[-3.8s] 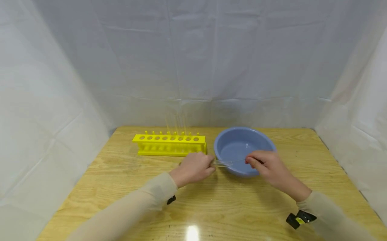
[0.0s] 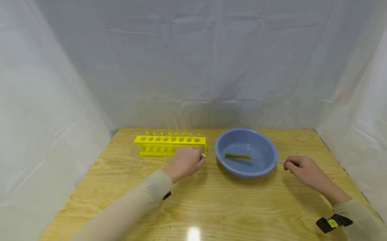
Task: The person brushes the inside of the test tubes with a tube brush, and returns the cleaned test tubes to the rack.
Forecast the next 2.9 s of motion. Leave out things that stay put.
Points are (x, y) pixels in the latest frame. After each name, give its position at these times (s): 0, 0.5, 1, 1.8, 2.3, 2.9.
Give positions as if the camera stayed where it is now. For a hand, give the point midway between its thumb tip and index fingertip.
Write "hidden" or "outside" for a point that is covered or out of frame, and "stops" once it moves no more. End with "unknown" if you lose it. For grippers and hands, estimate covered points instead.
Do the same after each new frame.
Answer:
clear glass test tube: (192, 156) (196, 150) (198, 146) (203, 142) (205, 141) hidden
left hand: (195, 156) (198, 151) (201, 148) (205, 144) (207, 144) unknown

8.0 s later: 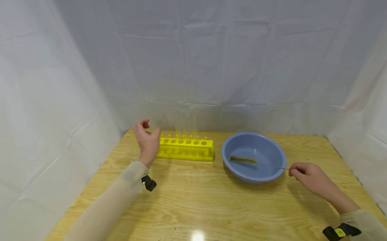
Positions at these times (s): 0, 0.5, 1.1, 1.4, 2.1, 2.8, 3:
clear glass test tube: (177, 126) (177, 126) (176, 126) (176, 124) (171, 115) (182, 124) (189, 130)
left hand: (152, 124) (170, 124) (178, 129) (179, 130) (171, 116) (182, 124) (189, 131)

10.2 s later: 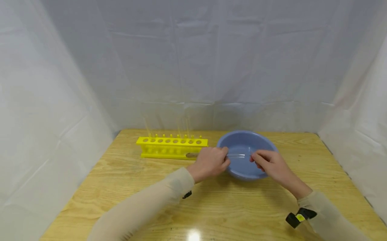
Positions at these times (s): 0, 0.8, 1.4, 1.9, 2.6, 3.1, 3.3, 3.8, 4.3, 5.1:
right hand: (245, 158) (249, 159) (246, 157) (248, 159) (252, 160) (245, 159) (246, 160) (246, 167) (251, 163) (245, 159)

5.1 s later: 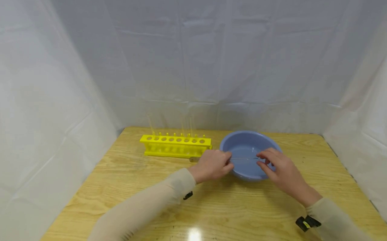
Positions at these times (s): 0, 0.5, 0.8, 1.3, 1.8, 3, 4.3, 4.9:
right hand: (248, 159) (250, 166) (250, 168) (254, 165) (250, 163) (250, 167) stops

